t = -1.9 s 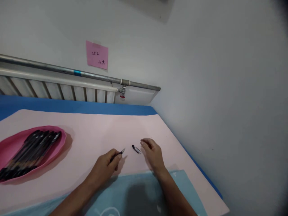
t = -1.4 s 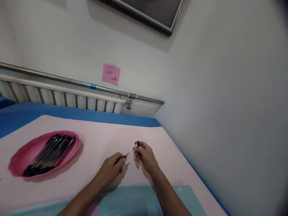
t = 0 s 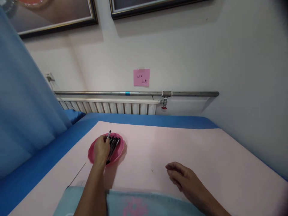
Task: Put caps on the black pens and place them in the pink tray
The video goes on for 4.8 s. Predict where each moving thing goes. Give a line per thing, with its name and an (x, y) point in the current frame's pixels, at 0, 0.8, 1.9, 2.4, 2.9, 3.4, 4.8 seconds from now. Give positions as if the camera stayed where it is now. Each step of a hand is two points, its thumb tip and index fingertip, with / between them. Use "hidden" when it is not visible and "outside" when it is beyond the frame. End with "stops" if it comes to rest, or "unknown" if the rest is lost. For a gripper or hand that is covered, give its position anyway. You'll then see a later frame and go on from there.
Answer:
left hand: (108, 137)/(108, 137) (138, 146)/(140, 143) (147, 160)/(145, 165) (146, 158)/(145, 163) (145, 158)/(145, 162) (144, 158)/(146, 160) (132, 139)/(134, 151)
right hand: (168, 169)/(166, 170) (178, 167)/(173, 165) (176, 172)/(171, 169) (176, 167)/(172, 167) (175, 164)/(172, 166) (176, 163)/(172, 166) (225, 146)/(206, 158)

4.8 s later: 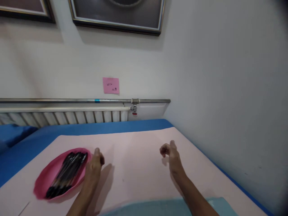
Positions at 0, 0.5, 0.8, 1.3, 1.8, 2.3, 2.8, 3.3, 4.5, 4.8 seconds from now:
black gel pen with clear barrel: hidden hidden hidden (65, 160) (109, 158) (110, 170) (111, 167) (112, 165) (117, 166) (116, 170)
black and clear pen cap: hidden hidden hidden (70, 149) (105, 144) (84, 153) (95, 155) (93, 155) (98, 157) (98, 157)
left hand: (99, 150)/(103, 164) (93, 149)/(94, 157) (68, 162)/(69, 162) (70, 156)/(73, 156) (108, 150)/(108, 151) (87, 148)/(88, 148) (104, 149)/(107, 148) (102, 150)/(105, 149) (107, 153)/(110, 152) (108, 153)/(110, 153)
right hand: (172, 141)/(163, 154) (162, 142)/(157, 153) (158, 145)/(155, 155) (146, 147)/(148, 158) (109, 160)/(107, 163) (111, 172)/(109, 176) (113, 166)/(108, 172) (112, 167)/(112, 169) (112, 158)/(112, 162) (112, 157)/(109, 164)

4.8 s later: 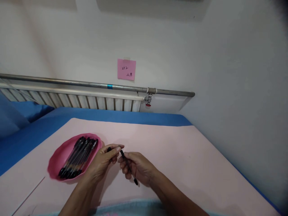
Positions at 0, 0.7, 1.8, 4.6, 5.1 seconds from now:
black gel pen with clear barrel: (129, 167) (133, 165) (125, 165) hidden (97, 171)
black and clear pen cap: (109, 149) (102, 146) (95, 143) (72, 144) (76, 144)
thin black ink refill: hidden (123, 150) (113, 151) hidden (105, 167)
left hand: (121, 147)/(123, 146) (113, 144)/(113, 145) (106, 140)/(104, 142) (80, 141)/(82, 144) (83, 141)/(84, 144)
right hand: (125, 152)/(121, 159) (127, 154)/(127, 158) (124, 164)/(122, 163) unknown

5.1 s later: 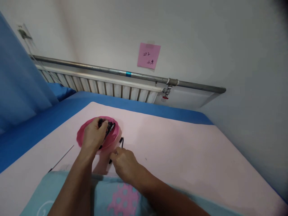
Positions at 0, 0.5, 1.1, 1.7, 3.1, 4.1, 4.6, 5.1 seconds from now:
black and clear pen cap: (100, 122) hidden hidden hidden (119, 129) (123, 130) (122, 143) (121, 146)
thin black ink refill: (122, 147) (129, 149) (123, 152) (117, 151) stops
left hand: (107, 121)/(107, 124) (112, 125)/(111, 130) (115, 129)/(115, 134) (114, 128)/(113, 132) (128, 129)/(126, 133) (131, 131)/(132, 132) (122, 127)/(122, 127) (112, 124)/(111, 124)
right hand: (117, 162)/(114, 160) (127, 161)/(122, 159) (126, 157)/(122, 155) (118, 155)/(116, 156) (127, 140)/(125, 141) (125, 141)/(123, 138) (123, 147)/(125, 152) (121, 148)/(124, 152)

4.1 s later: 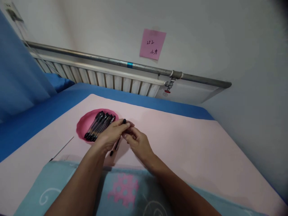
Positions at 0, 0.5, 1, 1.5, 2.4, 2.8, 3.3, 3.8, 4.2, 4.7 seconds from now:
black and clear pen cap: (124, 122) (122, 135) (121, 138) stops
black gel pen with clear barrel: hidden hidden hidden hidden (129, 127) (132, 133) (135, 133) (136, 134) (134, 128) (134, 131)
black and clear pen cap: hidden hidden hidden hidden (128, 113) (124, 118) (118, 117) (111, 116) (106, 116) (108, 117)
left hand: (132, 124)/(133, 125) (123, 119)/(122, 119) (113, 116)/(112, 116) (98, 117)/(98, 117) (129, 123)/(128, 125) (126, 116)/(126, 119) (121, 114)/(122, 116) (126, 117)/(128, 117) (121, 113)/(123, 113) (123, 114)/(125, 113)
right hand: (126, 133)/(124, 131) (123, 139)/(125, 144) (122, 140)/(124, 144) (125, 142)/(122, 143) (129, 129)/(128, 128) (130, 139)/(128, 137) (134, 136)/(127, 134) (132, 137)/(131, 135) (133, 134)/(134, 134) (135, 128)/(130, 133)

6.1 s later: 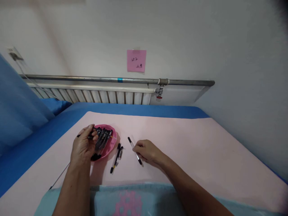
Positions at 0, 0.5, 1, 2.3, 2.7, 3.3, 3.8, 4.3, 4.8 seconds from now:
black gel pen with clear barrel: (135, 151) (122, 160) stops
black and clear pen cap: (83, 136) (94, 135) (110, 137) (120, 140) (112, 137) stops
thin black ink refill: (100, 131) (116, 138) (126, 151) (127, 161) (129, 159) (126, 156) stops
left hand: (95, 125)/(93, 126) (107, 127)/(104, 129) (122, 133)/(120, 136) (132, 137)/(132, 144) (123, 134)/(123, 138) stops
right hand: (134, 150)/(136, 152) (125, 156)/(125, 155) (127, 148)/(126, 151) (131, 147)/(127, 145) (134, 157)/(133, 159) (128, 163)/(127, 167) (125, 163)/(125, 166) (125, 162)/(124, 164) (126, 161)/(124, 163)

